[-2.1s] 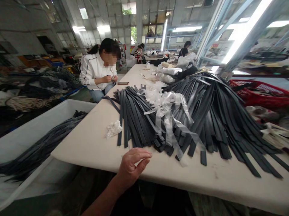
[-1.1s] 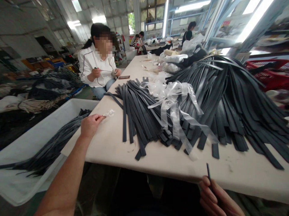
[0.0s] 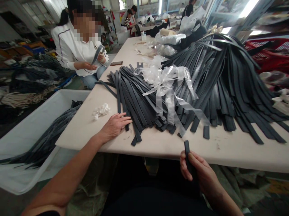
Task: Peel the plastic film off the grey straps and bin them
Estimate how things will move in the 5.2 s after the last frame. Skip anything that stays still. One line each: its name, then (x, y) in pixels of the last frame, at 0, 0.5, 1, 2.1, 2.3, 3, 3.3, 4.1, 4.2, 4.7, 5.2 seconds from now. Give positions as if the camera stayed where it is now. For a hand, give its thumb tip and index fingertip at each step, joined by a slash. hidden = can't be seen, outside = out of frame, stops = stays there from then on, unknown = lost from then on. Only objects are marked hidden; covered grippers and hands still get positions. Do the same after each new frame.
crumpled white tissue: (101, 111) (104, 109) (123, 128) (120, 122) (124, 124) (126, 137) (126, 127) (131, 139) (134, 130) (131, 129) (129, 129)
grey strap: (190, 162) (193, 164) (192, 165) (195, 161) (162, 148) stops
pair of grey straps: (121, 102) (115, 100) stops
left hand: (122, 124)/(132, 123) (102, 114)/(102, 109) (113, 129)/(119, 125) (117, 127)/(118, 125) (121, 129)/(122, 126) (120, 138)/(125, 137) (123, 123)/(123, 120) (125, 140)/(127, 138) (128, 130)/(129, 130) (126, 130)/(127, 129) (125, 131)/(126, 131)
right hand: (187, 154)/(180, 157) (191, 156)/(183, 158) (190, 157)/(182, 160) (191, 159)/(183, 158) (167, 150)/(162, 151) (166, 148)/(160, 149) (166, 148)/(160, 146) (166, 149)/(162, 151) (166, 148)/(161, 150) (165, 148)/(160, 149) (166, 148)/(160, 148)

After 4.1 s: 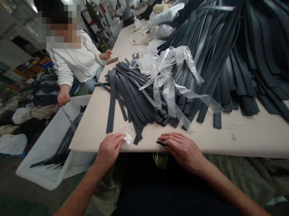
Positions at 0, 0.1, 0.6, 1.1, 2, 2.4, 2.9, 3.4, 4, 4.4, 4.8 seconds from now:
crumpled white tissue: (127, 139) (131, 129) (128, 128) (125, 129) (123, 138) (104, 143) (119, 131) (118, 129) (128, 163) (121, 128) (132, 161)
left hand: (124, 140)/(127, 137) (127, 129)/(129, 128) (125, 129)/(127, 128) (124, 130)/(126, 130) (120, 140)/(122, 138) (105, 142)/(106, 138) (121, 127)/(120, 123) (114, 131)/(120, 127) (123, 158)/(127, 157) (120, 129)/(124, 128) (126, 157)/(132, 156)

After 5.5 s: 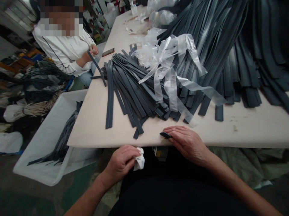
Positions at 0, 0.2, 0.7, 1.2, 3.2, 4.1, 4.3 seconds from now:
crumpled white tissue: (139, 159) (120, 119) (144, 164) (120, 123) (103, 145) hidden hidden
grey strap: (166, 136) (166, 134) (166, 136) (166, 136) (168, 134) (207, 154) (219, 160)
left hand: (134, 155)/(140, 154) (117, 123)/(119, 120) (137, 160)/(142, 160) (116, 123)/(120, 116) (99, 140)/(100, 140) (155, 112)/(155, 103) (162, 104)/(164, 101)
right hand: (170, 137)/(165, 138) (170, 137)/(165, 138) (169, 138)/(165, 138) (170, 138)/(165, 138) (168, 137)/(163, 135) (212, 157)/(193, 159) (224, 162)/(202, 163)

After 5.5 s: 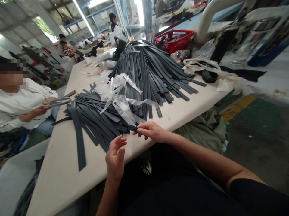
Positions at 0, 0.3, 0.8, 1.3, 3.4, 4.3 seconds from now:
grey strap: (135, 129) (139, 128) (160, 141) (155, 137) (158, 146) (156, 154)
clear plastic sleeve: (128, 117) (133, 121) (135, 123) (139, 123) hidden (136, 137)
left hand: (123, 145)/(122, 136) (143, 137)/(144, 140) (144, 129)/(146, 130) (155, 134)/(154, 133) unknown
right hand: (134, 132)/(133, 136) (142, 130)/(141, 135) (163, 143)/(158, 148) (160, 139)/(155, 141) (177, 163)/(174, 163) (165, 161)/(166, 166)

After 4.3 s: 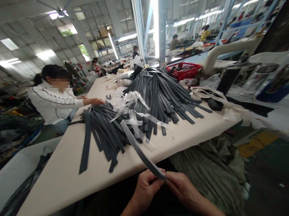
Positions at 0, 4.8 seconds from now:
grey strap: (156, 172) (92, 194)
clear plastic sleeve: (138, 150) outside
left hand: (163, 180)/(165, 174) (89, 182)/(101, 177)
right hand: (164, 182)/(165, 189) (152, 144)/(149, 139)

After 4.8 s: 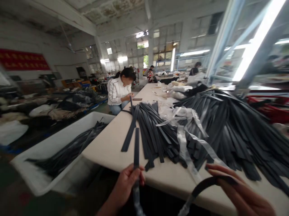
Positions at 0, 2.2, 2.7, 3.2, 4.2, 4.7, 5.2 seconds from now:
grey strap: (137, 180) (221, 208) outside hidden (204, 190) (194, 182) (174, 180)
clear plastic sleeve: (186, 156) (186, 156) (186, 156) (187, 155) (190, 167) (174, 172) (158, 161)
left hand: (140, 168)/(144, 171) (223, 191)/(229, 196) outside (199, 198)/(203, 195) (200, 212)/outside (178, 214)/outside unknown
right hand: (218, 184)/(210, 174) outside outside unknown

